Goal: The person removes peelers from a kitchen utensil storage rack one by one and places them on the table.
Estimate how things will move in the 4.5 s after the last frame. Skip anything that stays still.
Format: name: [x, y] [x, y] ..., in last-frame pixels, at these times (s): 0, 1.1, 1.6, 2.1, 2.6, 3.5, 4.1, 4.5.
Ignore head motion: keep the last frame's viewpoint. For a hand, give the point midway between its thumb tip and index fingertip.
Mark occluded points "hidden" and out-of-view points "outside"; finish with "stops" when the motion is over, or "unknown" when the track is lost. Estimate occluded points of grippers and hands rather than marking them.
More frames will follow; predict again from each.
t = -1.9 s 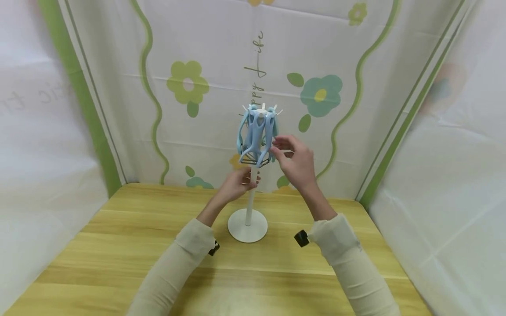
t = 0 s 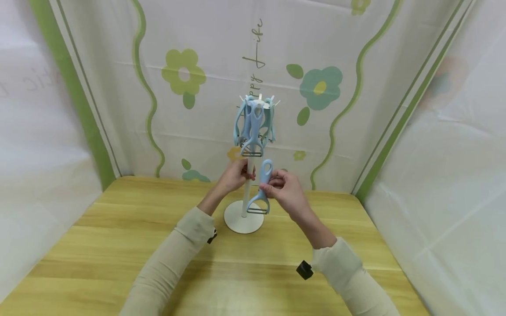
light blue Y-shaped peeler: [263, 188] [246, 226] [234, 243] [227, 260] [228, 263] stops
right hand: [261, 184] [243, 223] [233, 239] [224, 256] [226, 260] [229, 266] [237, 239] [244, 218]

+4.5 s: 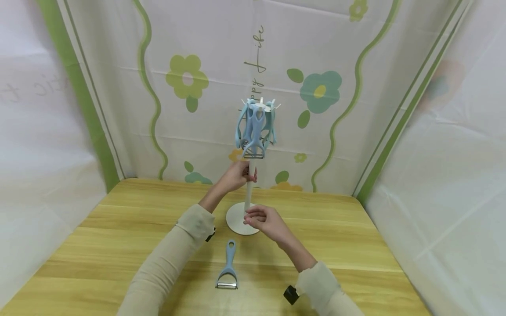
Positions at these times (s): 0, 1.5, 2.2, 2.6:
right hand: [246, 218] [258, 166] [265, 139] [263, 134]

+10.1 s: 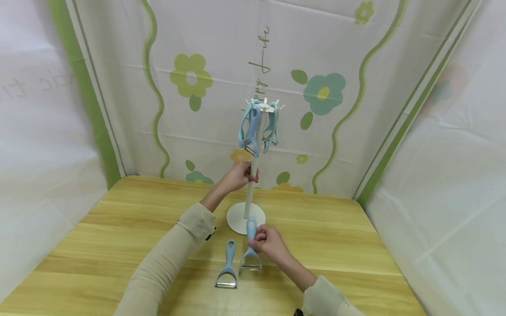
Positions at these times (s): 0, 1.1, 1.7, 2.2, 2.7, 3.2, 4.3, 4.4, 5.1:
light blue Y-shaped peeler: [251, 245] [250, 260] [249, 263] stops
right hand: [249, 243] [248, 256] [250, 254] [248, 253] [251, 248] [255, 238] [257, 228] [258, 224] [264, 202]

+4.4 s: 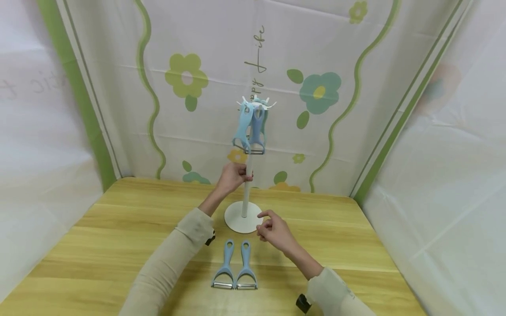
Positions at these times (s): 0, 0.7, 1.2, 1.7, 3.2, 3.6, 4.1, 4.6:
right hand: [256, 224] [262, 202] [264, 188] [267, 173] [260, 137] [255, 130] [257, 128] [258, 126]

